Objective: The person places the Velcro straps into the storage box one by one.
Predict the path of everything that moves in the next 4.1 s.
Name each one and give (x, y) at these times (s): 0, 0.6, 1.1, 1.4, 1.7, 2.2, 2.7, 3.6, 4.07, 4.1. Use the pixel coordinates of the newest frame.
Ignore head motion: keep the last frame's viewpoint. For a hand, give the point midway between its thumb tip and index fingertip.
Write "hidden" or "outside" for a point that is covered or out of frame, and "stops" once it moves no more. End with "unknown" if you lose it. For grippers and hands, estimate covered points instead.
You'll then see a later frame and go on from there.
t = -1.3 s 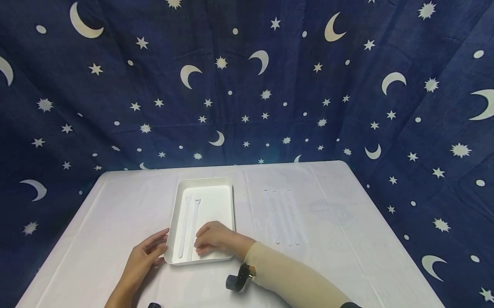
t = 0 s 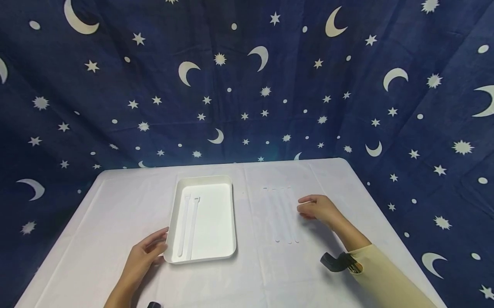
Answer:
right hand: (300, 207) (308, 225) stops

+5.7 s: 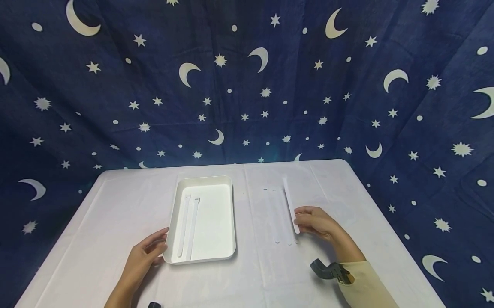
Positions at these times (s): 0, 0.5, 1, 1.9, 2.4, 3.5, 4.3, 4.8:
white Velcro strap: (291, 205) (283, 204) (274, 206) (262, 207) (254, 207) (234, 210) (220, 216) (214, 217)
right hand: (296, 219) (288, 218) (279, 218) (267, 219) (259, 221) (239, 226) (222, 233) (217, 235)

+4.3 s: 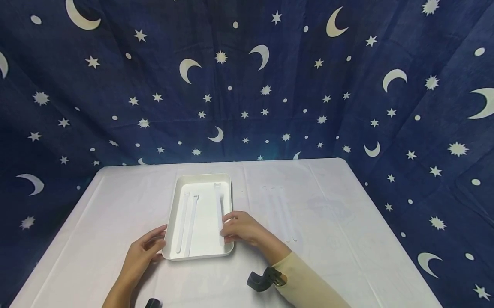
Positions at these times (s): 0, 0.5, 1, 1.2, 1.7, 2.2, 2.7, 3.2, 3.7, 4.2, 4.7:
white Velcro strap: (219, 213) (214, 214) (208, 217) (206, 218) (203, 219) stops
right hand: (222, 230) (216, 231) (210, 234) (208, 232) (205, 235) (204, 237) (205, 238) (204, 237) (204, 236) (207, 232) (258, 210)

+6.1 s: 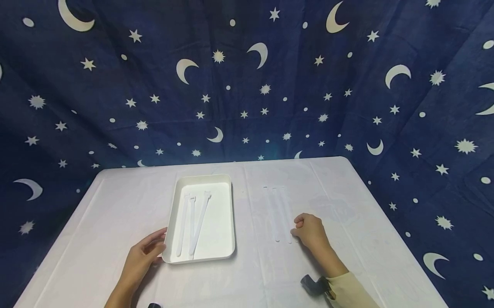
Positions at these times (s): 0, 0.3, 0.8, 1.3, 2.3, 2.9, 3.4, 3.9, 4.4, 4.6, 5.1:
white Velcro strap: (289, 214) (288, 214) (288, 213) (289, 214) (290, 212) (289, 211) (290, 211) (289, 209) (284, 207) (281, 209) (277, 210)
right hand: (297, 229) (297, 229) (297, 229) (296, 227) (296, 226) (296, 224) (296, 223) (295, 220) (289, 219) (286, 220) (281, 222)

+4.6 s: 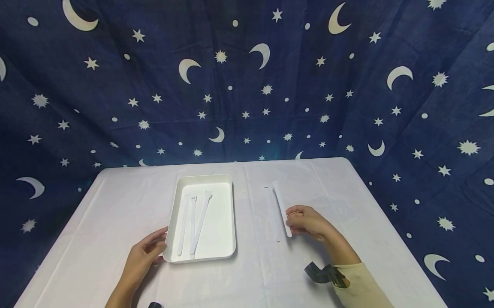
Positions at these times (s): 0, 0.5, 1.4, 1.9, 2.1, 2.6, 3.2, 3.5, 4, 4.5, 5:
white Velcro strap: (283, 209) (279, 210) (261, 212) (251, 216) (247, 217) (235, 216) (225, 218) (221, 217) (216, 219) (212, 222) (205, 224)
right hand: (288, 220) (282, 222) (265, 225) (254, 228) (250, 228) (238, 228) (227, 230) (223, 229) (217, 231) (212, 236) (208, 240)

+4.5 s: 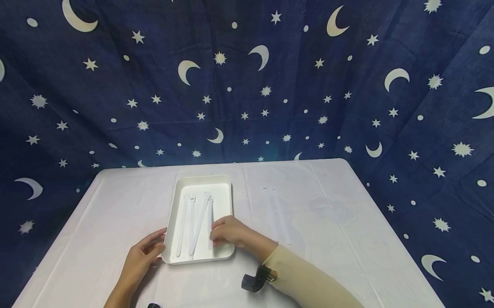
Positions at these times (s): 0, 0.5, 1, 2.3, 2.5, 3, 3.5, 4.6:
white Velcro strap: (211, 222) (205, 225) (204, 226) stops
right hand: (211, 237) (207, 240) (208, 243) (205, 244) (205, 244) (207, 245) (230, 230) (290, 227)

